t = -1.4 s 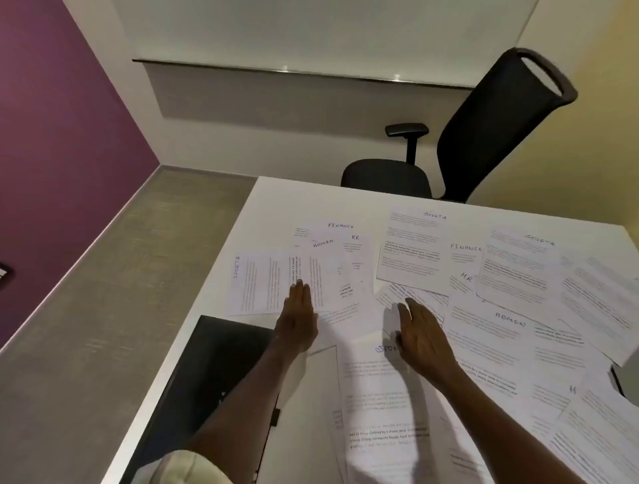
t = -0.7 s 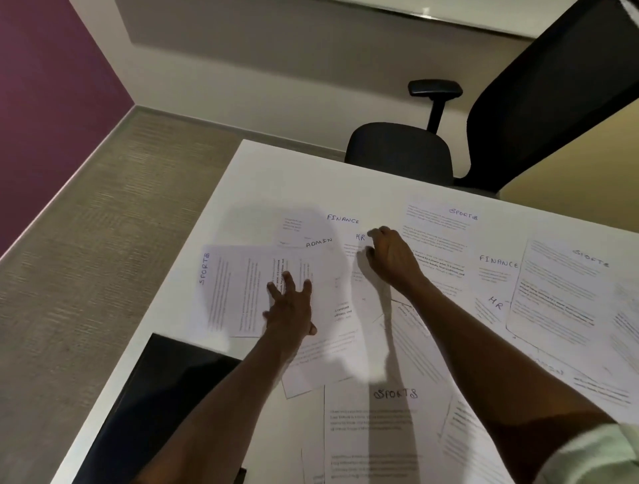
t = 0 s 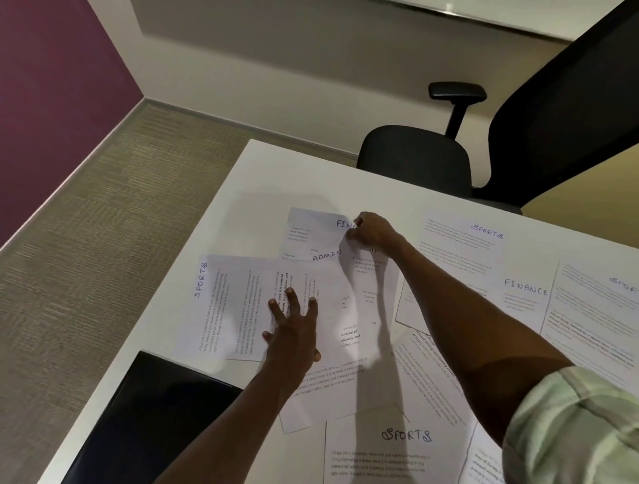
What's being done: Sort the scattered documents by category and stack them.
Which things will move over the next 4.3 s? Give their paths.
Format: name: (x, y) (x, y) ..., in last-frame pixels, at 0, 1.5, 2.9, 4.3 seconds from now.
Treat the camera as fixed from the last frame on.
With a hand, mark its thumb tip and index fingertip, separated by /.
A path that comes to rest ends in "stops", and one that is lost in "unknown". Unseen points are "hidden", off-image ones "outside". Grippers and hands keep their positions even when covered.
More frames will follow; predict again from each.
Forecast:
FINANCE sheet stack: (319, 236) (440, 314) outside (431, 346)
left hand: (317, 347)/(310, 296) (367, 316)/(285, 219) outside (415, 340)/(415, 328)
right hand: (348, 232)/(355, 229) outside outside (516, 305)/(533, 276)

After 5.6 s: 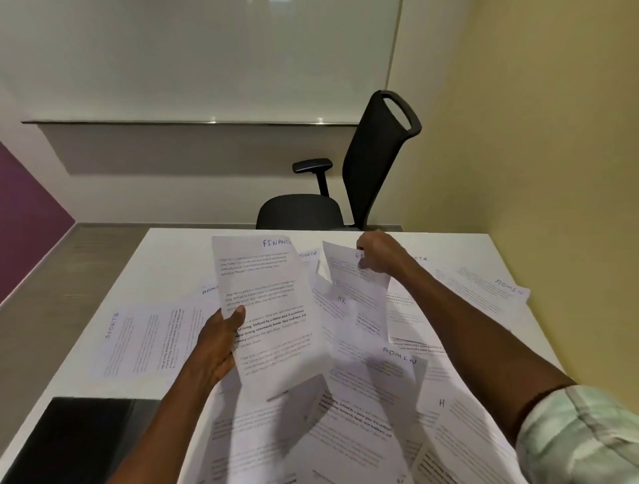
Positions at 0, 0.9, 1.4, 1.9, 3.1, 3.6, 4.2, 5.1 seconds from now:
FINANCE sheet stack: (270, 311) (279, 335) (381, 429) (366, 361) (362, 401) (358, 381) (344, 363) (338, 302)
FINANCE sheet: (357, 289) (393, 358) (358, 400) (375, 381) hidden hidden hidden hidden
SPORTS sheet: (419, 269) (419, 269) (419, 269) (419, 269) (419, 269) (419, 269) (419, 269) (400, 287)
left hand: (245, 312)/(250, 304) (280, 323)/(292, 314) (307, 344)/(333, 378) (331, 361)/(335, 343) (334, 411)/(321, 391) (329, 392)/(327, 376) (322, 369)/(322, 355) (324, 300)/(320, 293)
right hand: (360, 267)/(362, 256) (428, 257)/(457, 247) (412, 299)/(433, 288) (455, 288)/(483, 247) (394, 423)/(398, 398) (395, 409)/(395, 392) (380, 375)/(377, 369) (418, 314)/(442, 313)

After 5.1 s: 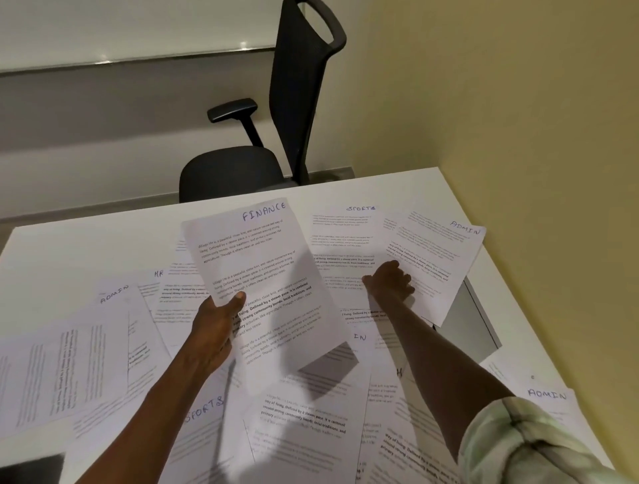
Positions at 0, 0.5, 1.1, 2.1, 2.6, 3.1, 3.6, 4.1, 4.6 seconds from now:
FINANCE sheet stack: (265, 289) (261, 285) (277, 282) (280, 276) (290, 278) (295, 277) (293, 284) (261, 339) (269, 441)
FINANCE sheet: hidden (388, 230) (388, 230) (388, 230) (419, 260) (417, 260) (453, 226) (431, 259) (277, 409)
SPORTS sheet: (344, 250) (318, 248) hidden hidden hidden hidden hidden hidden hidden
ADMIN sheet: (431, 261) (431, 261) (428, 258) (358, 251) (363, 265) stops
left hand: (244, 293)/(241, 282) (239, 290)/(236, 278) (259, 289)/(257, 279) (259, 284)/(258, 269) (269, 282)/(268, 269) (274, 283)/(272, 272) (273, 290)/(270, 277) (243, 345)/(244, 326) (222, 448)/(239, 426)
right hand: (367, 278)/(393, 271) (333, 284)/(338, 282) (417, 284)/(447, 290) (381, 275)/(389, 268) (415, 273)/(455, 276) (417, 275)/(436, 275) (487, 236)/(491, 238) (502, 278)/(501, 249) (327, 402)/(357, 357)

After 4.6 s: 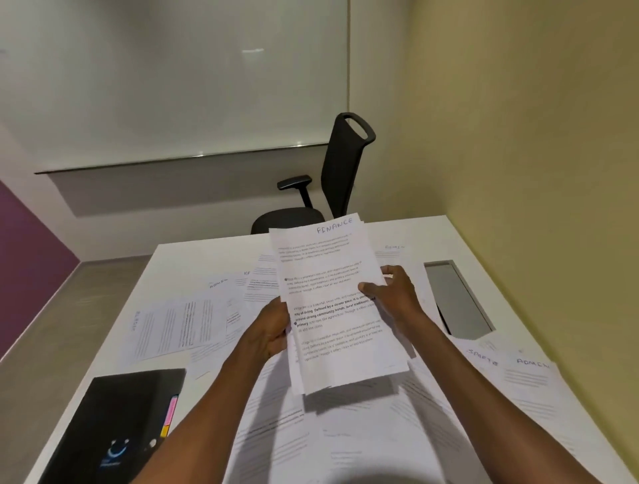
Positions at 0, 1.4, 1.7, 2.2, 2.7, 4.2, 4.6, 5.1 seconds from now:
FINANCE sheet stack: (332, 307) (306, 362) (305, 369) (321, 353) (344, 362) (378, 360) (377, 367) (379, 361)
SPORTS sheet: (469, 374) (469, 374) (469, 374) (469, 374) (447, 396) (416, 444) stops
ADMIN sheet: (534, 404) (534, 404) (534, 404) (534, 404) (534, 404) (445, 371) (464, 395) (464, 395)
HR sheet: (496, 348) (496, 348) (496, 348) (496, 348) (496, 348) (496, 348) (506, 371) (506, 372)
left hand: (310, 303)/(317, 301) (266, 369)/(271, 357) (266, 385)/(271, 372) (290, 358)/(296, 358) (324, 366)/(321, 355) (360, 366)/(357, 355) (357, 374)/(351, 361) (361, 368)/(355, 358)
right hand: (362, 285)/(378, 272) (336, 380)/(344, 363) (334, 393)/(341, 378) (367, 383)/(369, 375) (451, 415)/(468, 409) (476, 391)/(484, 377) (494, 388)/(521, 376) (498, 381)/(521, 374)

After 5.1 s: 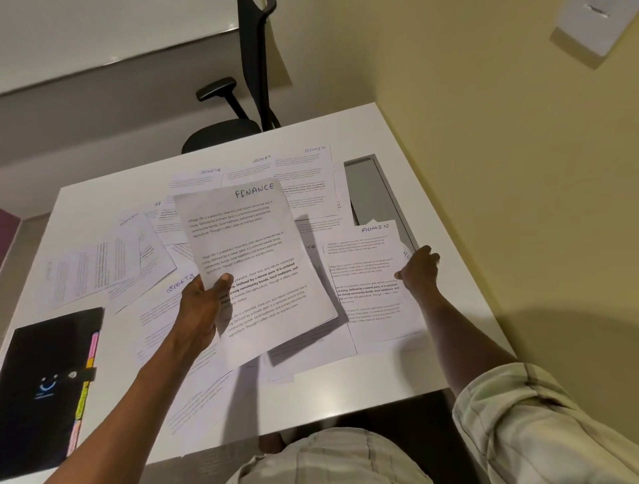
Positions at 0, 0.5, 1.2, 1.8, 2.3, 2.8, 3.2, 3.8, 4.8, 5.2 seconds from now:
FINANCE sheet stack: (255, 269) (238, 250) (231, 260) (225, 252) (251, 237) (210, 235) (274, 260) (284, 249) (218, 270) (91, 284)
FINANCE sheet: hidden (382, 273) (384, 319) (409, 233) (428, 169) (275, 193) (270, 255) hidden hidden hidden
SPORTS sheet: (315, 334) (315, 334) (315, 334) (315, 334) (315, 334) (315, 334) (315, 334) (315, 334) (315, 334) (290, 296)
ADMIN sheet: (367, 284) (344, 271) (359, 272) (369, 274) stops
HR sheet: (405, 257) (359, 287) (390, 266) (402, 252) stops
left hand: (231, 279)/(231, 270) (220, 264)/(217, 255) (208, 274)/(206, 263) (204, 263)/(204, 255) (219, 243)/(221, 240) (231, 247)/(236, 241) (241, 264)/(251, 259) (245, 266)/(247, 252) (182, 292)/(184, 274) (61, 311)/(60, 299)
right hand: (398, 267)/(421, 257) (340, 304)/(335, 296) (400, 274)/(407, 277) (427, 242)/(434, 238) (436, 155)/(437, 160) (326, 156)/(318, 151) (301, 233)/(316, 216) (318, 252)/(326, 233) (264, 282)/(271, 272) (258, 345)/(261, 322)

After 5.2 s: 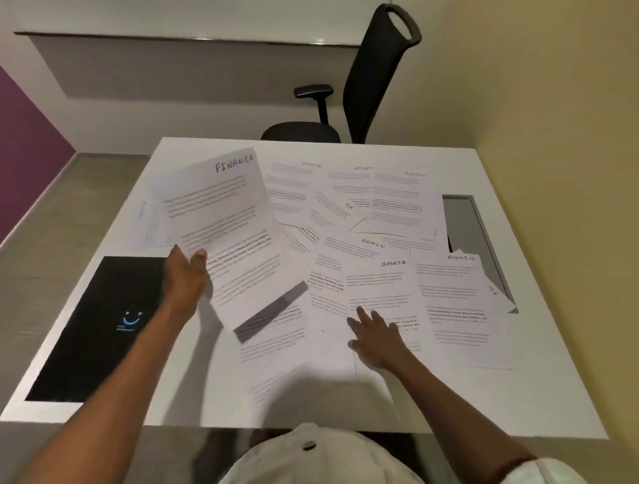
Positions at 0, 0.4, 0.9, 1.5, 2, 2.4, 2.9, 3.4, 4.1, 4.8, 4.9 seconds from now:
FINANCE sheet stack: (230, 237) (232, 230) (186, 209) (163, 202) (165, 208) (180, 217) (232, 238) (243, 240) (243, 239) (231, 230) (231, 227)
FINANCE sheet: hidden hidden hidden hidden hidden hidden (295, 289) (295, 289) (308, 278) (290, 259) (279, 254)
SPORTS sheet: (384, 304) (396, 313) (387, 313) (387, 313) (387, 313) (387, 313) (387, 313) (403, 304) (363, 242) stops
SPORTS sheet: (275, 329) (275, 329) (258, 310) (293, 260) (239, 323) (246, 338) stops
ADMIN sheet: (339, 269) (339, 269) (339, 269) (339, 269) (339, 269) (333, 268) (345, 254) (376, 257) (394, 252) stops
left hand: (202, 254)/(199, 243) (206, 241)/(210, 230) (164, 231)/(162, 218) (139, 224)/(139, 211) (146, 228)/(144, 216) (160, 236)/(159, 225) (201, 247)/(203, 236) (215, 249)/(216, 238) (216, 247)/(218, 236) (205, 237)/(206, 225) (204, 231)/(204, 219)
right hand: (351, 342)/(352, 321) (379, 336)/(386, 335) (282, 341)/(312, 313) (339, 291)/(346, 292) (296, 324)/(298, 331) (307, 306)/(330, 286) (326, 293)/(323, 286) (359, 315)/(361, 314) (329, 294)/(340, 267) (336, 264)/(329, 248) (336, 250)/(327, 240)

